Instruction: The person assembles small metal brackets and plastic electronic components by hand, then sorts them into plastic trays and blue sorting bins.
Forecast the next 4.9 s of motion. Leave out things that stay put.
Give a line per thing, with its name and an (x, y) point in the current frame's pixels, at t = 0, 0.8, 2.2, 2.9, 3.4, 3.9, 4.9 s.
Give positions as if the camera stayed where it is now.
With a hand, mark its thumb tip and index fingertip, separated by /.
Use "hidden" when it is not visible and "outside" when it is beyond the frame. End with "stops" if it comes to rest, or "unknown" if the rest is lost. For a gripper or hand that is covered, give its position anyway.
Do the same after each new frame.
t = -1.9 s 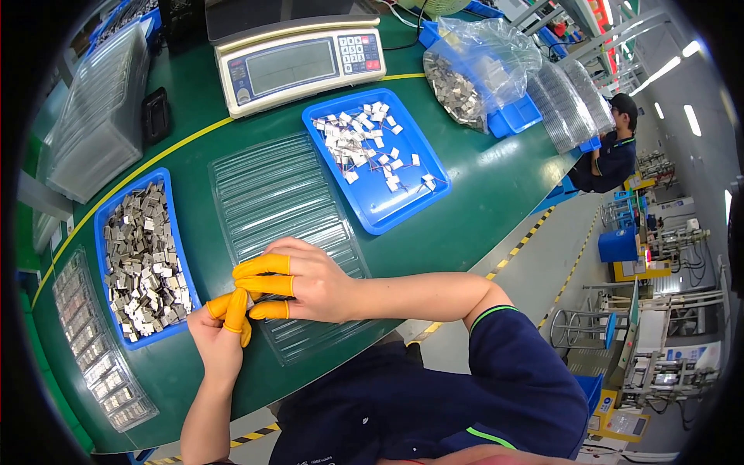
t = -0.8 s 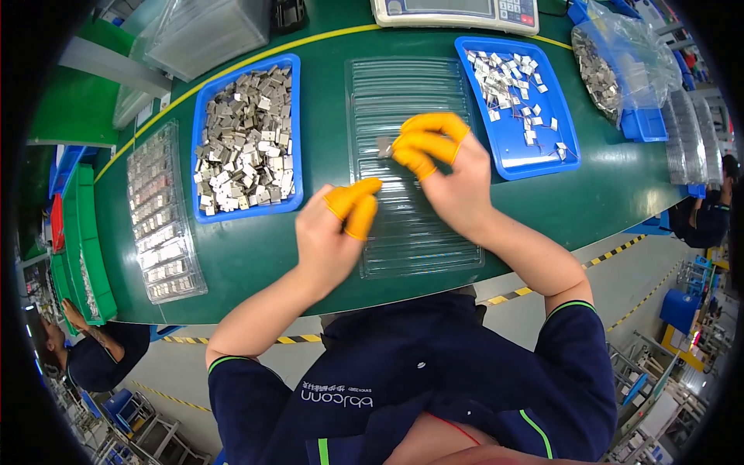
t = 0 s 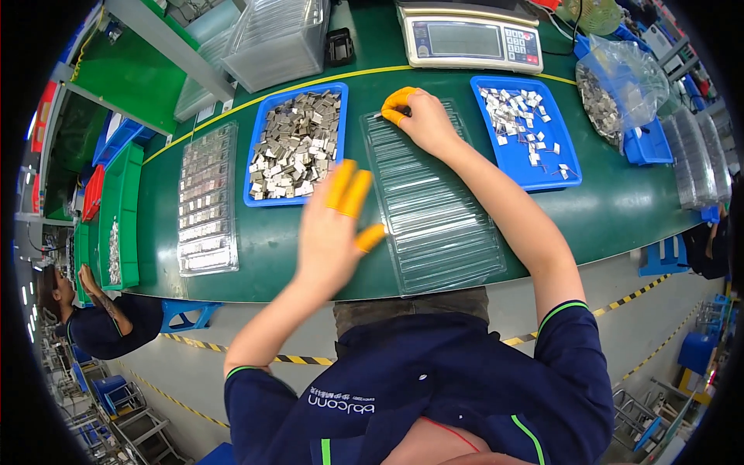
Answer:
small metal connector shell: hidden hidden hidden hidden (360, 131) (368, 147) (364, 140)
left hand: (380, 232)/(370, 180) (322, 217)/(336, 197) (307, 129)/(302, 117) (326, 121)/(315, 117) (343, 134)/(348, 130) (364, 151)/(361, 137) (352, 147)/(354, 134)
right hand: (392, 115)/(390, 106) (443, 56)/(427, 35) (511, 100)/(515, 87) (522, 76)/(522, 68) (394, 116)/(389, 101) (373, 142)/(373, 125) (385, 128)/(380, 112)

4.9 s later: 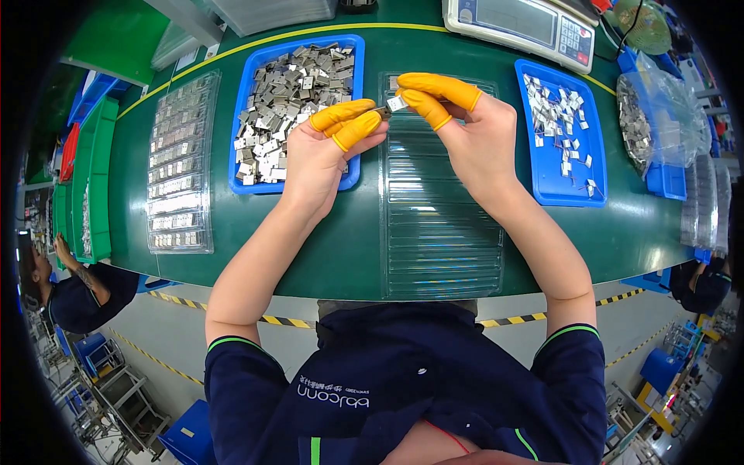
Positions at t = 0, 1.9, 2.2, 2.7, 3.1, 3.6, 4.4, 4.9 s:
small metal connector shell: (380, 110) hidden (409, 82) stops
small metal connector shell: hidden hidden hidden hidden hidden (314, 67) (368, 106) (406, 138)
left hand: (367, 120)/(369, 103) (354, 111)/(355, 90) (364, 117)/(370, 98) (389, 132)/(397, 99) (301, 86)/(286, 75) (315, 78)/(306, 64) (377, 115)/(377, 103) (406, 149)/(406, 134)
right hand: (415, 104)/(412, 82) (427, 85)/(426, 76) (440, 75)/(442, 62) (550, 108)/(553, 88) (548, 107)/(549, 94) (563, 98)/(564, 90) (560, 100)/(561, 85) (449, 134)/(442, 111)

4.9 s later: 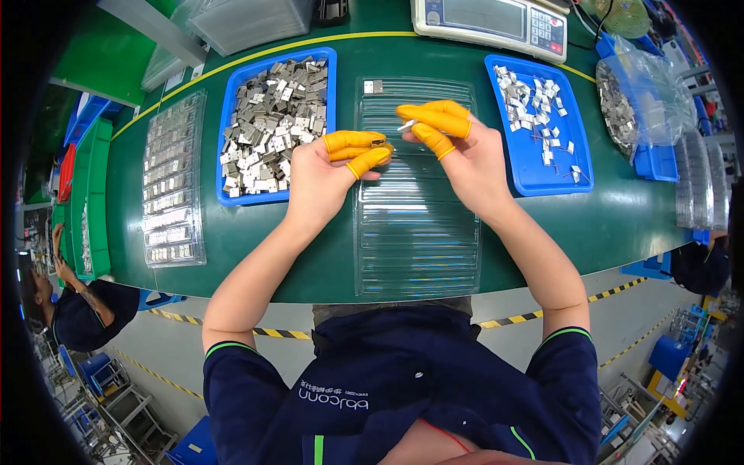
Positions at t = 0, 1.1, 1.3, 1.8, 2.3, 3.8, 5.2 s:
small metal connector shell: (378, 142) (382, 146) (382, 148) (388, 173) (396, 145) (392, 97) (392, 97)
white plastic insert with wires: (407, 124) (394, 144) (394, 147) (399, 174) hidden hidden hidden
left hand: (378, 153)/(378, 138) (377, 156)/(379, 139) (377, 159)/(378, 143) (383, 181)/(386, 163) (383, 159)/(388, 141) (319, 96)/(316, 79) (396, 136)/(399, 120)
right hand: (417, 134)/(408, 112) (416, 152)/(407, 131) (415, 157)/(407, 135) (411, 185)/(401, 161) (412, 154)/(404, 144) (528, 110)/(533, 95) (436, 137)/(433, 117)

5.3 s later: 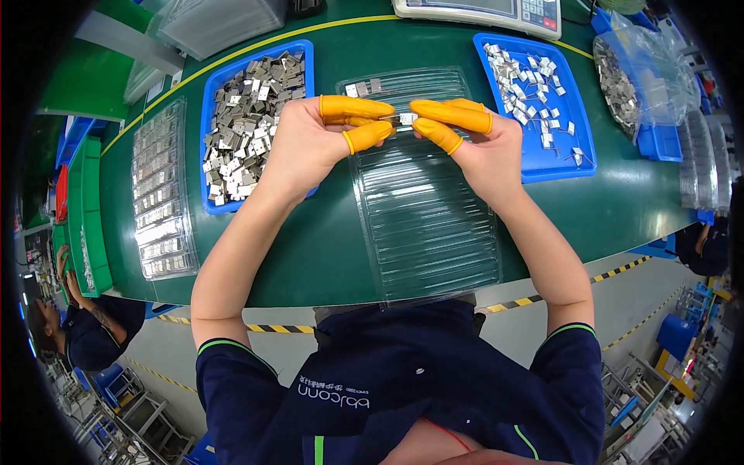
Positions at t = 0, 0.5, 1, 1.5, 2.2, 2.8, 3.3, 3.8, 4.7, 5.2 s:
small metal connector shell: (393, 120) (408, 141) (415, 146) (404, 119) (389, 82) stops
white plastic insert with wires: (408, 119) (418, 141) hidden hidden hidden hidden hidden hidden hidden hidden
small metal connector shell: hidden hidden hidden hidden hidden hidden (341, 79) (400, 121) (421, 158) (421, 56)
white plastic insert with wires: hidden hidden hidden hidden hidden hidden (543, 86) (414, 114) hidden hidden
left hand: (382, 131)/(385, 112) (389, 149)/(394, 130) (397, 157)/(401, 135) (258, 75)/(256, 55) (284, 92)/(280, 82) (270, 80)/(270, 68) (331, 88)/(337, 66) (386, 128)/(394, 109) (402, 157)/(412, 141) (351, 108)/(358, 77)
right hand: (425, 128)/(421, 106) (426, 146)/(416, 125) (417, 148)/(414, 132) (409, 87)/(414, 77) (538, 100)/(540, 91) (527, 111)/(529, 96) (553, 91)/(553, 82) (434, 122)/(430, 98) (424, 162)/(416, 146) (442, 66)/(440, 54)

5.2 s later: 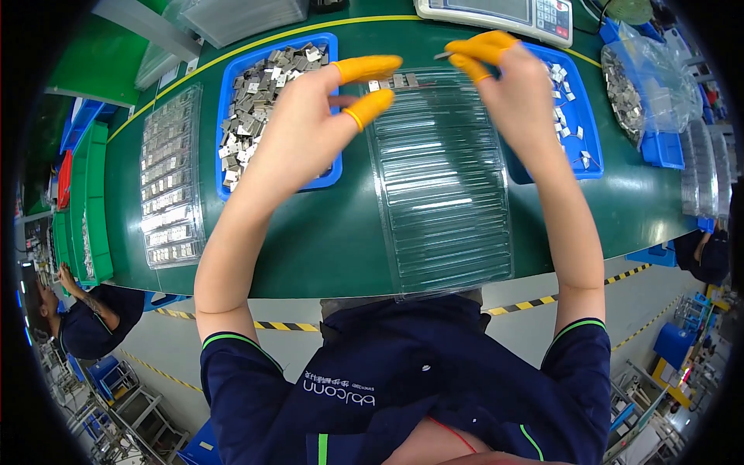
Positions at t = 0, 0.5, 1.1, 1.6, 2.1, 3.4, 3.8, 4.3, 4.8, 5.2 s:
small metal connector shell: (443, 55) (424, 78) stops
small metal connector shell: hidden hidden hidden (373, 76) (433, 125) (437, 137) (438, 126) (448, 137) (453, 167) (439, 102)
white plastic insert with wires: hidden hidden hidden hidden (447, 126) (446, 138) (447, 129) (458, 140) hidden hidden
left hand: (377, 99)/(384, 70) (300, 82)/(300, 61) (309, 89)/(307, 79) (362, 84)/(362, 74) (419, 136)/(425, 115) (418, 132)/(427, 123) (418, 127)/(421, 110) (427, 143)/(431, 124) (434, 170)/(441, 150) (409, 106)/(407, 80)
right hand: (462, 66)/(460, 54) (486, 75)/(490, 62) (532, 111)/(537, 101) (529, 93)/(531, 81) (459, 135)/(452, 118) (472, 155)/(469, 135) (462, 152)/(454, 126) (458, 158)/(446, 130) (456, 174)/(453, 152) (455, 110)/(455, 92)

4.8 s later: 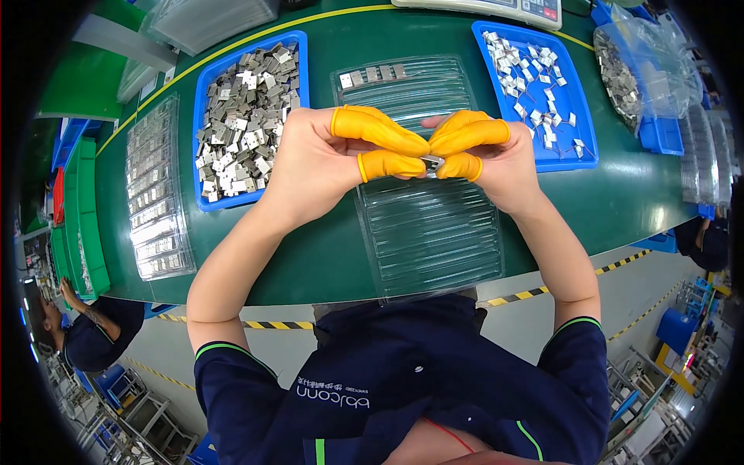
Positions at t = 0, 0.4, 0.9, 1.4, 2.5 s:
small metal connector shell: (431, 165) (416, 95) (412, 67) (416, 64) hidden
left hand: (409, 170)/(417, 148) (379, 103)/(376, 74) (199, 37)/(214, 12) (293, 95)/(290, 74) (363, 102)/(367, 80)
right hand: (436, 172)/(432, 148) (434, 102)/(434, 82) (444, 70)/(440, 57) (521, 103)/(526, 87) (436, 103)/(430, 84)

